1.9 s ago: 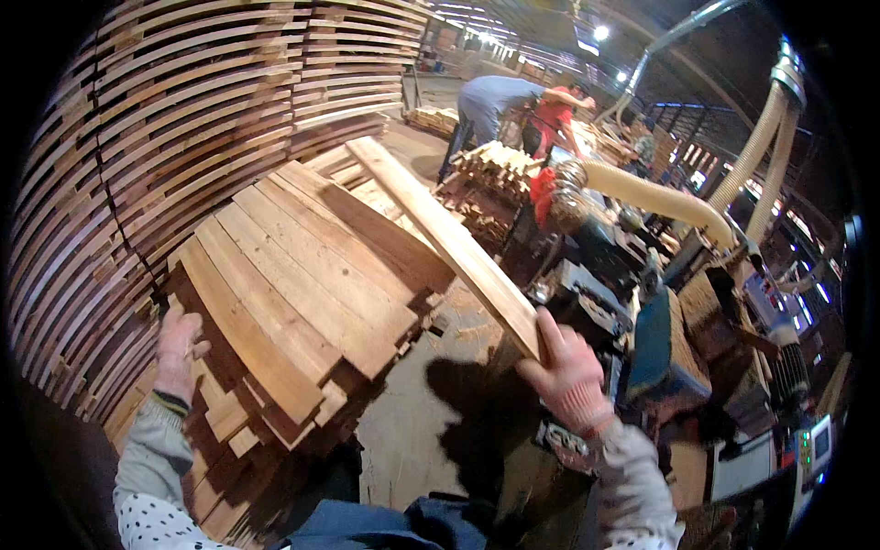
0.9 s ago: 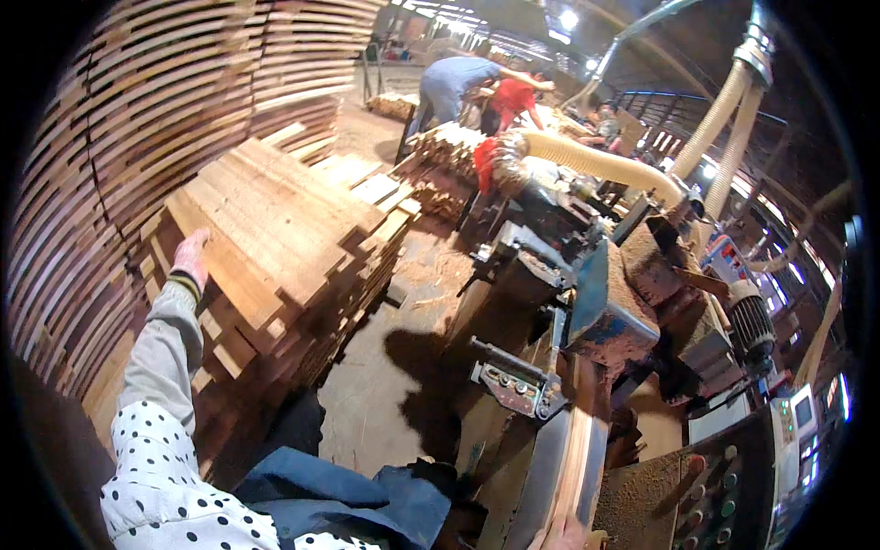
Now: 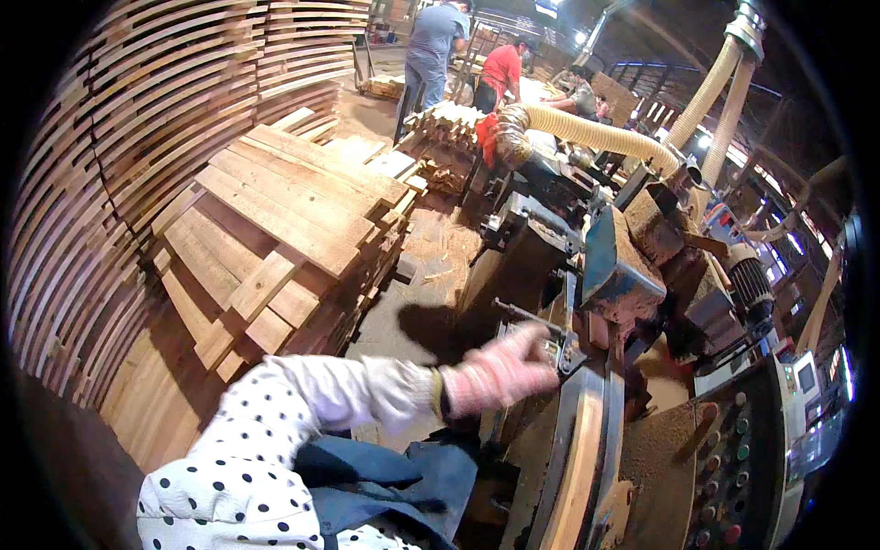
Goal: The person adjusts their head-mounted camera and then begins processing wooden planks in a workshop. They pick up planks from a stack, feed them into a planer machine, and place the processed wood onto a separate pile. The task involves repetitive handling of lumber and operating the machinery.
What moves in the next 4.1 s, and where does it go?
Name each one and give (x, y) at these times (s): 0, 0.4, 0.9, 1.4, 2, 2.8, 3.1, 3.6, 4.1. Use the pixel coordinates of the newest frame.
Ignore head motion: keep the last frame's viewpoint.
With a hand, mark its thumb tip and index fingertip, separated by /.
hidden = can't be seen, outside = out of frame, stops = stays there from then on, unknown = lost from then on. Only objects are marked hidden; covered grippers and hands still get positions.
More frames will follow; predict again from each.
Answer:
pair of wooden planks: (577, 461) (663, 389) (592, 395) (597, 397) hidden hidden hidden hidden hidden
pair of wooden planks: (272, 223) (278, 220) (261, 217) (294, 201) (508, 269) (668, 357) (630, 336) (590, 440) (596, 384)
pair of wooden planks: (316, 172) (316, 172) (316, 172) (316, 172) (316, 172) (306, 173) (329, 186) (319, 188) (376, 231)
left hand: (545, 371)/(544, 339) (251, 199)/(244, 193) (246, 196)/(250, 197) (268, 180)/(271, 180) (524, 338)/(509, 319) (346, 185)/(326, 164) (309, 213)/(312, 179) (256, 225)/(267, 175) (405, 231)/(397, 209)
right hand: outside (586, 481)/(625, 471) (558, 498)/(592, 476) (578, 479)/(589, 466) (506, 432)/(550, 383) (606, 452)/(638, 445) (587, 440)/(622, 418) (564, 532)/(576, 520) (562, 382)/(571, 363)

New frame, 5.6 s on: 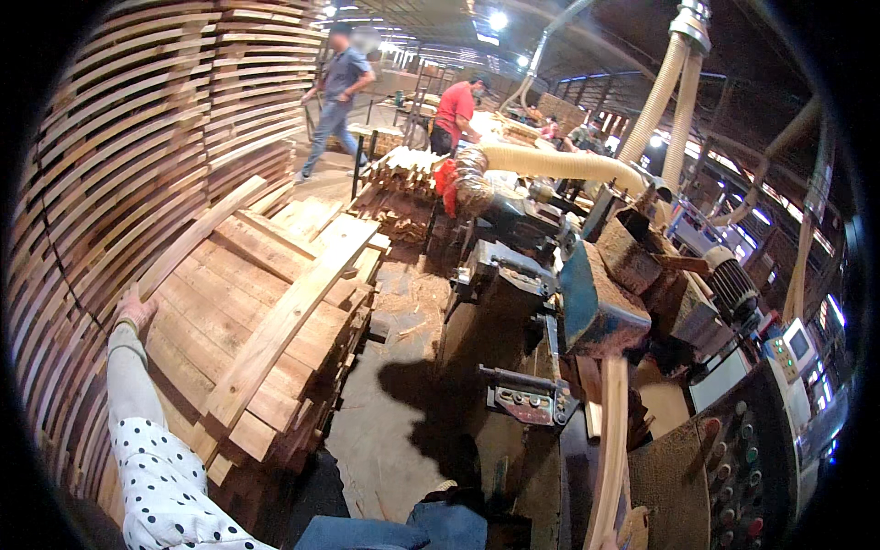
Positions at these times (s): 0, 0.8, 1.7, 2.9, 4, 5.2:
pair of wooden planks: (612, 447) (593, 414) hidden hidden hidden hidden
pair of wooden planks: (199, 231) (228, 247) (506, 380) (624, 385) (600, 420) hidden
pair of wooden planks: (186, 374) (186, 374) (186, 374) (189, 379) (249, 352) (669, 347)
left hand: (153, 302)/(132, 282) (191, 318)/(175, 305) (518, 456)/(501, 430) (171, 365)/(173, 356) (228, 350)/(232, 342) (185, 336)/(185, 337)
right hand: outside/(610, 531) (604, 454)/(613, 442) (496, 532)/(512, 483) (594, 498)/(624, 481) (525, 451)/(534, 429) (616, 439)/(647, 425)

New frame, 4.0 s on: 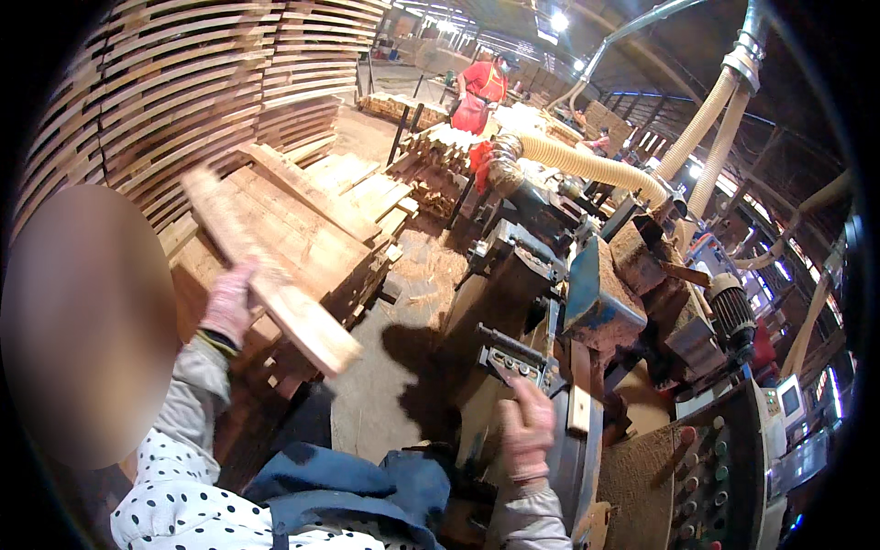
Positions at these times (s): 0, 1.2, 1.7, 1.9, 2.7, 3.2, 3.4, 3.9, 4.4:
pair of wooden planks: (268, 272) (660, 347) (555, 479) (565, 474) hidden hidden hidden hidden hidden
pair of wooden planks: (286, 241) (286, 241) (274, 251) (286, 233) (299, 246) (577, 443) (567, 509) (650, 367) (590, 452)
pair of wooden planks: (309, 190) (309, 190) (309, 190) (309, 190) (309, 190) (309, 190) (305, 190) (281, 209) (278, 231)
left hand: (250, 263)/(255, 258) (210, 251)/(207, 255) (225, 240)/(228, 239) (224, 231)/(228, 233) (304, 251)/(310, 248) (435, 282)/(438, 245) (344, 213)/(344, 181) (312, 227)/(303, 206) (272, 260)/(295, 209)
right hand: (505, 407)/(517, 388) (595, 427)/(627, 420) outside outside/(549, 547) (424, 392)/(441, 349) (522, 543)/(570, 513) outside (590, 445)/(624, 432) outside/(562, 549)

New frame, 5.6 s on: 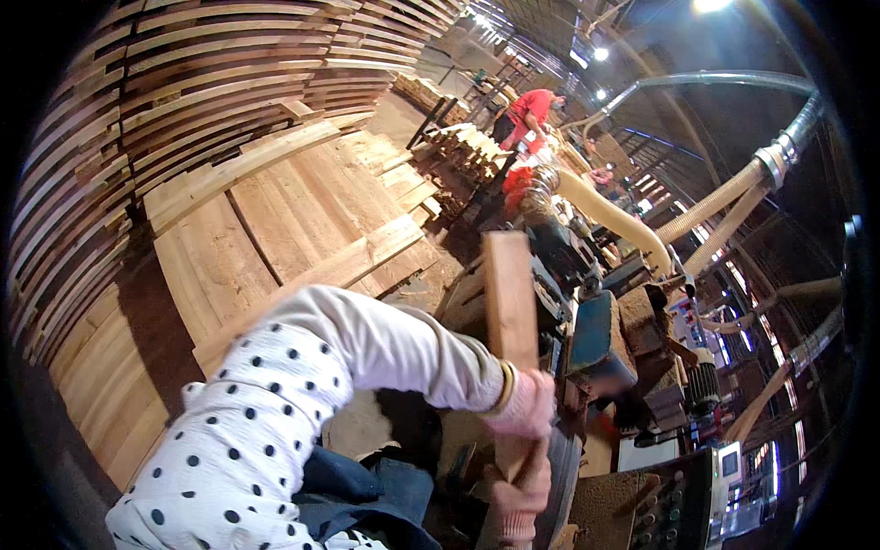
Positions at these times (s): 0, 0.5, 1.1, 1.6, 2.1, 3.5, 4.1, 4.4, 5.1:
pair of wooden planks: (513, 344) (544, 533) (627, 395) (539, 513) (572, 452) hidden hidden hidden hidden
pair of wooden planks: (241, 168) (241, 168) (306, 143) (406, 256) (370, 317) (613, 410) (538, 520) (555, 476) hidden
pair of wooden planks: hidden hidden hidden (243, 331) (243, 331) (243, 331) (252, 338) (255, 322) (196, 336)
left hand: (512, 422)/(525, 418) (278, 167)/(275, 134) (247, 180)/(242, 148) (316, 283)/(314, 232) (350, 299)/(338, 269) (159, 250)/(137, 230) (176, 259)/(170, 262) (177, 252)/(176, 253) (176, 277)/(172, 280)
right hand: (494, 473)/(541, 434) outside (575, 457)/(604, 453) outside (547, 465)/(561, 455) (561, 470)/(595, 461) outside (525, 531)/(539, 516) (508, 449)/(522, 431)

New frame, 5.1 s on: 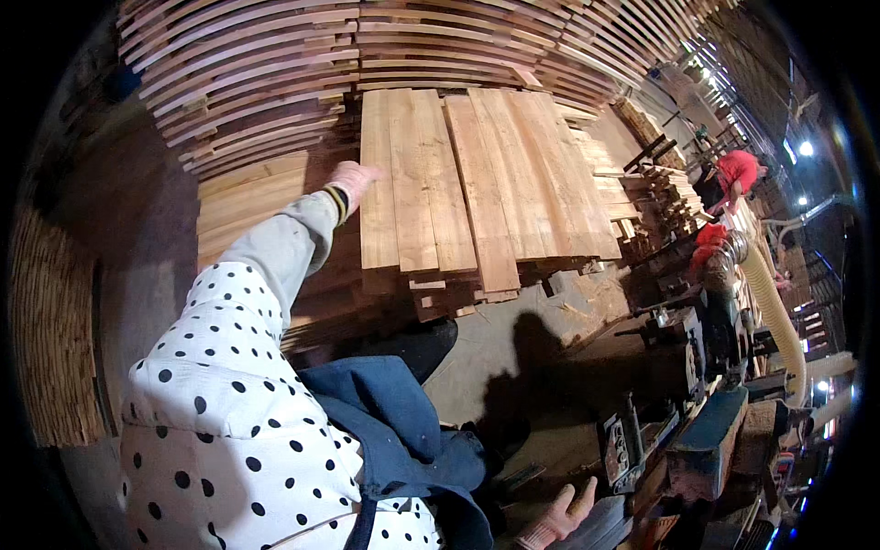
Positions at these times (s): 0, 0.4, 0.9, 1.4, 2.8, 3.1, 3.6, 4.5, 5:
pair of wooden planks: (378, 179) (388, 165) (527, 285) outside outside (599, 529) hidden hidden hidden
pair of wooden planks: (445, 179) (445, 179) (445, 179) (445, 179) (441, 169) (459, 181) (476, 170) (631, 486) outside
left hand: (375, 166)/(370, 169) (401, 161)/(404, 162) (514, 298)/(490, 270) outside/(573, 522) (432, 150)/(437, 151) (445, 161)/(446, 159) (483, 159)/(484, 160) (585, 542)/(589, 516) (591, 269)/(595, 243)
right hand: (571, 489)/(596, 481) (546, 490)/(567, 478) (475, 469)/(543, 450) outside outside (581, 549)/(597, 548) (587, 513)/(602, 508) outside outside

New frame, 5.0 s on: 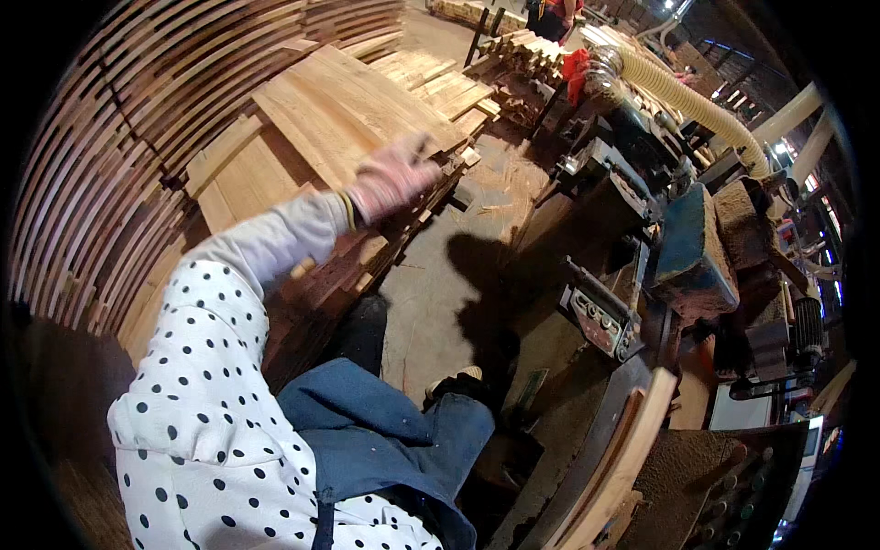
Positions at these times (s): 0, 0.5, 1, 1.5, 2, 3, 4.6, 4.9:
pair of wooden planks: (626, 461) (702, 300) (611, 453) (639, 405) (656, 352) hidden hidden hidden
pair of wooden planks: (309, 135) (309, 135) (309, 135) (277, 197) (274, 181) (605, 480) hidden hidden
bunch of wooden planks: (378, 99) (393, 115) (358, 134) (317, 159) (317, 154) (317, 154) (392, 199) (518, 250)
left hand: (444, 169)/(436, 142) (406, 100)/(396, 89) (391, 114)/(373, 117) (299, 146)/(285, 145) (251, 162)/(258, 162) (524, 365)/(538, 338) (341, 239)/(360, 227) (523, 310)/(536, 303)
right hand: (553, 545)/(589, 546) (645, 405)/(682, 392) outside (621, 449)/(641, 437) (625, 415)/(638, 406) outside/(566, 549) (367, 347)/(417, 272) (456, 424)/(535, 379)

